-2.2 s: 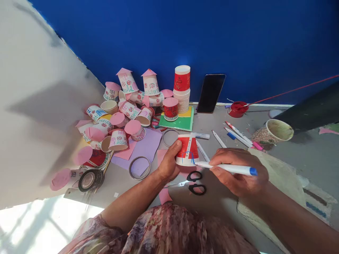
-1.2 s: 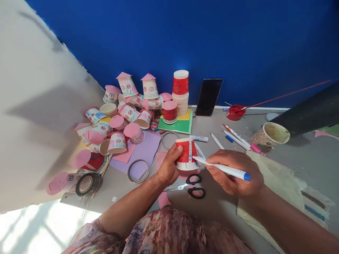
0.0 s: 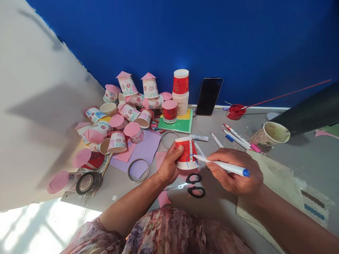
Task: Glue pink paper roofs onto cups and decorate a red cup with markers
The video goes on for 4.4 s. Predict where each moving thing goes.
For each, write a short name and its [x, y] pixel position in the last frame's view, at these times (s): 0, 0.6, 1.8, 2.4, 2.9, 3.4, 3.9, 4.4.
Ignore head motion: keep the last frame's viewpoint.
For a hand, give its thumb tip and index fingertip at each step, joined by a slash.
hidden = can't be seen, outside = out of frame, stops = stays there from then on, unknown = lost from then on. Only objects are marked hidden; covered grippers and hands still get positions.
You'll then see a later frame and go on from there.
white marker with blue end: [222, 165] [220, 169] [225, 165] [225, 163] [223, 168] [218, 170] [217, 172] [218, 169]
right hand: [209, 160]/[207, 163] [208, 164]/[205, 167] [211, 159]/[208, 162] [211, 159]/[210, 162] [210, 162]/[208, 166] [207, 166]/[202, 169] [205, 169]/[202, 171] [207, 166]/[203, 169]

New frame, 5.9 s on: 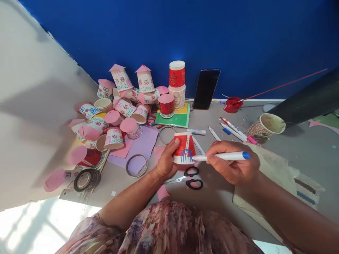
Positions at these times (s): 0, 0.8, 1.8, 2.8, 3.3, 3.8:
white marker with blue end: [221, 157] [220, 160] [218, 163] [216, 163] [226, 140] [220, 143]
left hand: [181, 137]/[187, 140] [180, 139]/[186, 140] [183, 139]/[186, 143] [185, 140]/[186, 143] [177, 135]/[186, 140] [175, 133]/[182, 138]
right hand: [209, 155]/[207, 161] [208, 158]/[207, 164] [205, 161]/[203, 167] [203, 161]/[203, 166] [216, 137]/[213, 143] [210, 143]/[208, 144]

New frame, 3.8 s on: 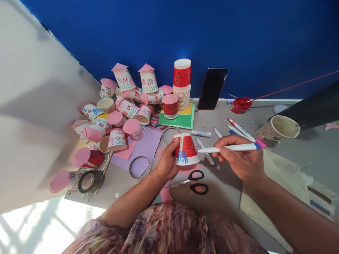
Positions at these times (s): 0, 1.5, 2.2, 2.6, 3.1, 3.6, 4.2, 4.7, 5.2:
red and white paper cup: [186, 150] [188, 150] [187, 151] [191, 153] [190, 154] [191, 156] [192, 158] stops
white marker with blue end: [229, 148] [228, 151] [226, 155] [231, 150] [230, 148] [228, 152] [228, 153] [230, 156] [230, 156]
left hand: [180, 136]/[187, 140] [181, 137]/[188, 142] [182, 137]/[187, 141] [182, 138]/[194, 142] [183, 139]/[194, 144] unknown
right hand: [218, 148]/[215, 149] [215, 151]/[214, 153] [213, 154]/[213, 158] [218, 146]/[217, 152] [217, 146]/[216, 149] [215, 150]/[214, 151] [215, 150]/[215, 151] [216, 154]/[216, 154] [215, 153]/[215, 153]

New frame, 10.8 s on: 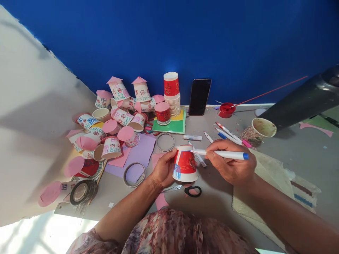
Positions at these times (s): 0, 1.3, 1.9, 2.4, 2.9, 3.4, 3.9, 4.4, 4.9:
white marker with blue end: [220, 154] [220, 156] [218, 159] [217, 162] [216, 165] [220, 163] [226, 158] [218, 164] [222, 163]
right hand: [209, 149]/[207, 155] [207, 153]/[206, 157] [206, 156]/[206, 161] [204, 158]/[203, 163] [203, 160]/[202, 166] [206, 158]/[206, 164] [210, 155]/[210, 160] [204, 160]/[203, 166] [208, 157]/[208, 164]

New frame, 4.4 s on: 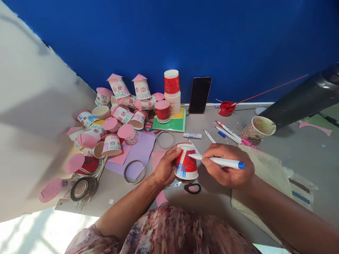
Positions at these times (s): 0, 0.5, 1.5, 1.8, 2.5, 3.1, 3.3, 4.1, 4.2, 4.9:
red and white paper cup: [186, 162] [186, 162] [187, 163] [186, 162] [186, 160] [179, 145] [184, 144] [198, 167] [201, 171] [197, 157]
white marker with blue end: [217, 161] [222, 159] [222, 156] [220, 158] [218, 160] [212, 142] [212, 139] [215, 146] [214, 146] [218, 133]
left hand: [182, 148]/[190, 146] [181, 147]/[190, 145] [181, 148]/[191, 144] [180, 147]/[190, 144] [179, 146]/[188, 145] [167, 138]/[172, 137] [171, 140]/[174, 135] [188, 181]/[195, 147] [191, 187]/[197, 149] [185, 169]/[188, 140]
right hand: [204, 156]/[202, 162] [207, 154]/[207, 161] [206, 152]/[205, 155] [206, 153]/[206, 158] [205, 154]/[206, 161] [201, 144]/[199, 142] [202, 141]/[201, 138] [206, 153]/[204, 150] [204, 152]/[203, 150] [206, 136]/[207, 133]

